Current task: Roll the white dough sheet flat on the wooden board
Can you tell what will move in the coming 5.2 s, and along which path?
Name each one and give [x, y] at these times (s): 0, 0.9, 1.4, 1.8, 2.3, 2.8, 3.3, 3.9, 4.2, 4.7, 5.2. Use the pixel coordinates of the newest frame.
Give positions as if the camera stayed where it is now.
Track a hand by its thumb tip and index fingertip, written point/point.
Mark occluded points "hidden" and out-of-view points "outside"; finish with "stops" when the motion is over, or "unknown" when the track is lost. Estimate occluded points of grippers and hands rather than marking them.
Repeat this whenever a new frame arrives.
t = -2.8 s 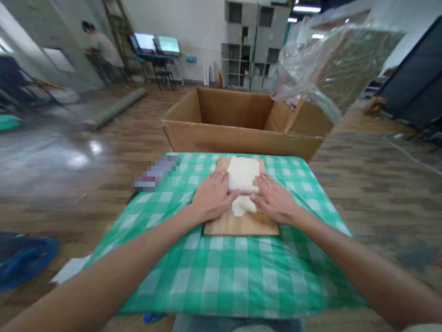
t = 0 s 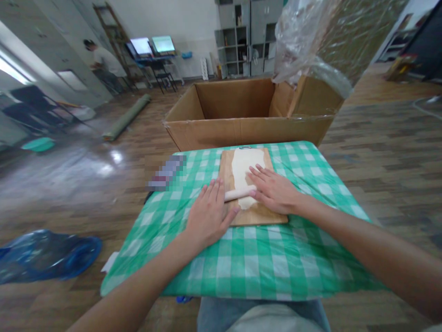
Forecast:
pale wooden rolling pin: [239, 193] [245, 188] [242, 203] [242, 209] [244, 179] [247, 199] [249, 193] [251, 182] [251, 193] [249, 183] [247, 174]
left hand: [237, 207]/[225, 182] [237, 185]/[230, 174] [243, 231]/[227, 191] [241, 248]/[228, 204] unknown
right hand: [249, 194]/[247, 175] [252, 189]/[250, 173] [258, 239]/[255, 195] [264, 257]/[259, 208] [249, 166]/[245, 163] [262, 222]/[260, 184] [263, 201]/[265, 177] [261, 175]/[259, 158] [265, 209]/[264, 180] [262, 180]/[267, 164] [257, 164]/[259, 154]

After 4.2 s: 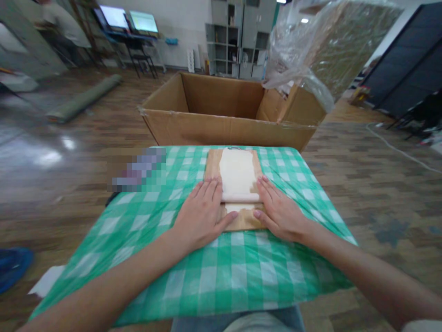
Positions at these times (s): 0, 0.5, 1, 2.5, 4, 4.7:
pale wooden rolling pin: [240, 197] [238, 186] [236, 176] [256, 187] [251, 185] [232, 197]
left hand: [237, 214]/[224, 184] [226, 181]/[224, 165] [227, 165]/[223, 153] [270, 162]/[270, 156] [243, 175]/[244, 162] [220, 179]/[222, 172]
right hand: [254, 214]/[254, 184] [252, 184]/[257, 167] [247, 167]/[249, 157] [257, 195]/[262, 178] [262, 196]/[258, 178] [253, 200]/[247, 190]

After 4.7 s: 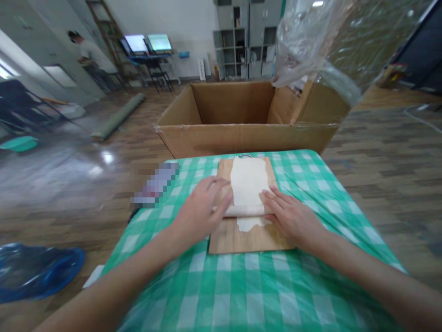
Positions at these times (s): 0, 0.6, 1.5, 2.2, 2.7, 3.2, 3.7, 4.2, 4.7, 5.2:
pale wooden rolling pin: [246, 210] [282, 191] [288, 189] [295, 184] [314, 174] [315, 174] [291, 183] [295, 183] [269, 206] [252, 195]
white dough sheet: [250, 190] [250, 190] [254, 193] [257, 191] [276, 144] [254, 209] [251, 212] [249, 204] stops
left hand: [230, 196]/[233, 186] [237, 160]/[233, 162] [238, 162]/[235, 160] [255, 160]/[248, 162] [263, 109]/[255, 109] [250, 279]/[267, 266] [246, 185]/[246, 171] [248, 174]/[241, 172] [237, 160]/[238, 163] [247, 187]/[239, 172]
right hand: [269, 214]/[261, 202] [299, 201]/[296, 201] [305, 202]/[303, 202] [307, 202]/[307, 200] [319, 192]/[324, 199] [319, 192]/[325, 199] [300, 200]/[306, 204] [306, 201]/[312, 204] [287, 217]/[295, 217] [260, 191]/[266, 183]

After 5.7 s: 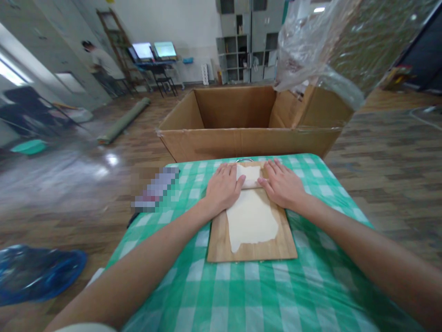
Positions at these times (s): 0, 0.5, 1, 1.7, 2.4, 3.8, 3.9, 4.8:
pale wooden rolling pin: [250, 184] [249, 173] [244, 162] [244, 163] [247, 166] [250, 165] [250, 164] [246, 164]
left hand: [243, 176]/[237, 164] [244, 160]/[239, 154] [235, 142]/[234, 146] [237, 156]/[238, 156] [237, 152]/[235, 154] [239, 156]/[238, 158] [239, 157]/[238, 158] [238, 154]/[234, 152]
right hand: [259, 177]/[265, 164] [255, 163]/[262, 163] [254, 147]/[261, 153] [255, 157]/[259, 163] [258, 165]/[261, 167] [258, 158]/[260, 153] [258, 159]/[260, 153] [253, 156]/[255, 155]

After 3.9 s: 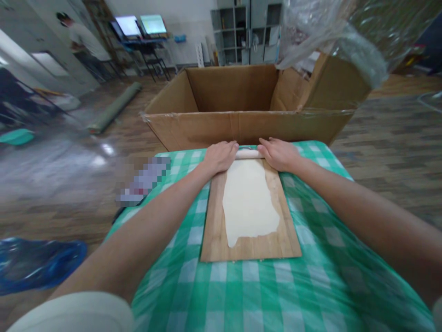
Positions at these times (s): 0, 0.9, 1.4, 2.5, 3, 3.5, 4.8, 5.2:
pale wooden rolling pin: [249, 154] [244, 154] [245, 161] [249, 163] [243, 158] [243, 157] [248, 160] [248, 173]
left hand: [237, 145]/[236, 147] [236, 142]/[231, 140] [236, 163]/[230, 148] [237, 157]/[230, 147] [231, 146]/[221, 142] [231, 148]/[228, 141] [239, 152]/[228, 141] [241, 187]/[228, 165]
right hand: [258, 148]/[260, 141] [252, 144]/[255, 144] [256, 168]/[261, 150] [262, 164]/[264, 147] [250, 142]/[250, 141] [252, 145]/[257, 147] [256, 153]/[262, 142] [262, 189]/[265, 162]

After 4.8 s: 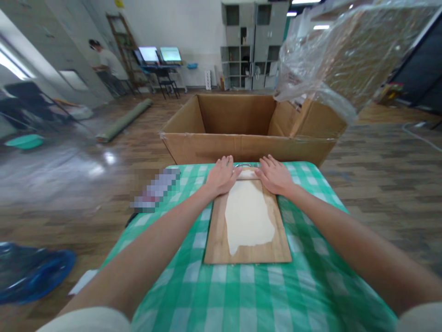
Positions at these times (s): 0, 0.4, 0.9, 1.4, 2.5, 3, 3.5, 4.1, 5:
pale wooden rolling pin: [248, 175] [248, 187] [249, 176] [249, 181] [248, 174] [252, 187] [247, 187] [248, 178] [249, 200]
left hand: [240, 168]/[232, 158] [242, 199]/[231, 179] [240, 164]/[239, 160] [240, 174]/[234, 163] [241, 164]/[230, 157] [245, 194]/[234, 174] [240, 187]/[229, 172] [241, 170]/[234, 162] [241, 219]/[234, 196]
right hand: [255, 169]/[260, 160] [259, 201]/[263, 178] [260, 171]/[259, 168] [260, 182]/[262, 167] [255, 166]/[254, 163] [262, 199]/[266, 175] [263, 194]/[261, 176] [259, 174]/[261, 165] [271, 225]/[264, 200]

